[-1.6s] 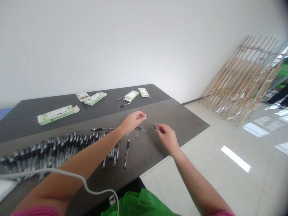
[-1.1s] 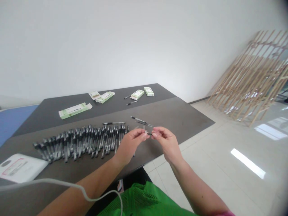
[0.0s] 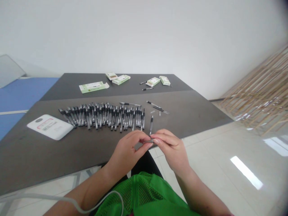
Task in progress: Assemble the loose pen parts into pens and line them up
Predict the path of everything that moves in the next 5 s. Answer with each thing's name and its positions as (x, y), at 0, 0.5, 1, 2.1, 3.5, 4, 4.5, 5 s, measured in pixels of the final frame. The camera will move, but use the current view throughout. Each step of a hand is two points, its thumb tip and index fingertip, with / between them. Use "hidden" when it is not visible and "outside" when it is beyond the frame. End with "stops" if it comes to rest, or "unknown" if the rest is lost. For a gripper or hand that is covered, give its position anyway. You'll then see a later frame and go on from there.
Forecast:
clear pen cap: (150, 140) (153, 138) (155, 140) (145, 115) (129, 108) (134, 111) (135, 112) (135, 113)
black pen cap clip: (153, 140) (155, 137) (155, 144) (150, 121) (137, 110) stops
left hand: (150, 143)/(150, 143) (153, 140)/(154, 140) (153, 138)/(155, 141) (144, 117)/(147, 115) (128, 112)/(130, 108) (132, 111)/(134, 110) (135, 112)/(138, 112) (137, 113)/(139, 112)
right hand: (154, 140)/(150, 137) (158, 136)/(153, 135) (159, 138)/(154, 136) (155, 118)/(153, 116) (140, 106)/(141, 106) (139, 108)/(140, 108) (138, 110)/(138, 110) (137, 111)/(136, 111)

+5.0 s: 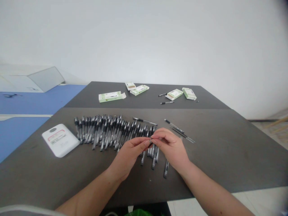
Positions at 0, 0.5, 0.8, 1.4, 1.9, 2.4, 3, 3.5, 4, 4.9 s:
clear pen cap: (149, 140) (147, 139) (147, 140) (139, 137) (146, 138) (147, 138) (152, 139) (154, 134) (162, 151) (151, 145)
black pen cap clip: (152, 140) (148, 141) (148, 143) (140, 136) (148, 138) (149, 138) (153, 138) (156, 133) (162, 149) hidden
black gel pen: (166, 169) (166, 169) (166, 169) (166, 169) (166, 169) (166, 169) (166, 169) (166, 169) (169, 170) (178, 174)
left hand: (151, 142)/(154, 140) (148, 141)/(151, 140) (148, 140)/(151, 136) (137, 135)/(138, 131) (142, 142)/(146, 136) (143, 144)/(147, 135) (149, 142)/(151, 138) (144, 136)/(146, 133) (155, 149)/(156, 144) (150, 142)/(151, 140)
right hand: (152, 140)/(151, 140) (150, 141)/(145, 137) (150, 141)/(143, 136) (142, 149)/(140, 138) (149, 141)/(147, 140) (150, 139)/(150, 136) (153, 140)/(152, 137) (156, 134)/(156, 130) (159, 151)/(159, 148) (177, 174)/(167, 159)

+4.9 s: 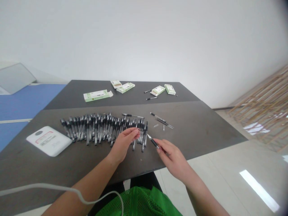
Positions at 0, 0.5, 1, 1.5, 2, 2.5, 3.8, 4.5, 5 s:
clear pen cap: (139, 131) (145, 137) (152, 131) (152, 128) stops
black gel pen: (157, 145) (153, 145) (157, 139) (151, 141) stops
clear pen barrel with black grip: (158, 118) (158, 118) (158, 118) (158, 118) (162, 112) (151, 130) (154, 137) (154, 139) (151, 134)
thin pen ink refill: (165, 124) (165, 124) (165, 124) hidden hidden hidden (166, 109) (166, 113) (151, 132)
left hand: (138, 131)/(139, 130) (143, 136)/(145, 136) (139, 131)/(140, 129) (138, 131)/(140, 131) (138, 129)/(139, 129) (150, 124)/(151, 124) (156, 137)/(159, 136) (156, 138)/(158, 139) (152, 133)/(154, 134)
right hand: (160, 150)/(152, 141) (155, 148)/(148, 142) (157, 141)/(155, 136) (166, 121)/(165, 123) (166, 117)/(165, 118) (156, 131)/(153, 133) (163, 112)/(162, 114) (163, 115)/(162, 118) (160, 126)/(158, 119)

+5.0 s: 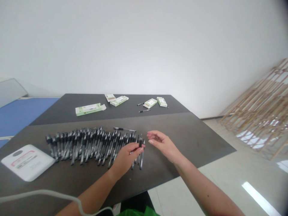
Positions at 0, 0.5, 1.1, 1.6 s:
clear pen barrel with black grip: (140, 150) (133, 141) (132, 139) (134, 141)
small metal pen tip: (168, 108) (168, 108) (166, 108) (156, 117)
left hand: (142, 149)/(145, 149) (136, 143)/(137, 143) (134, 143)/(135, 144) (136, 141)/(138, 141)
right hand: (150, 141)/(148, 134) (172, 109)/(173, 108) (166, 111)/(167, 109) (156, 119)/(155, 121)

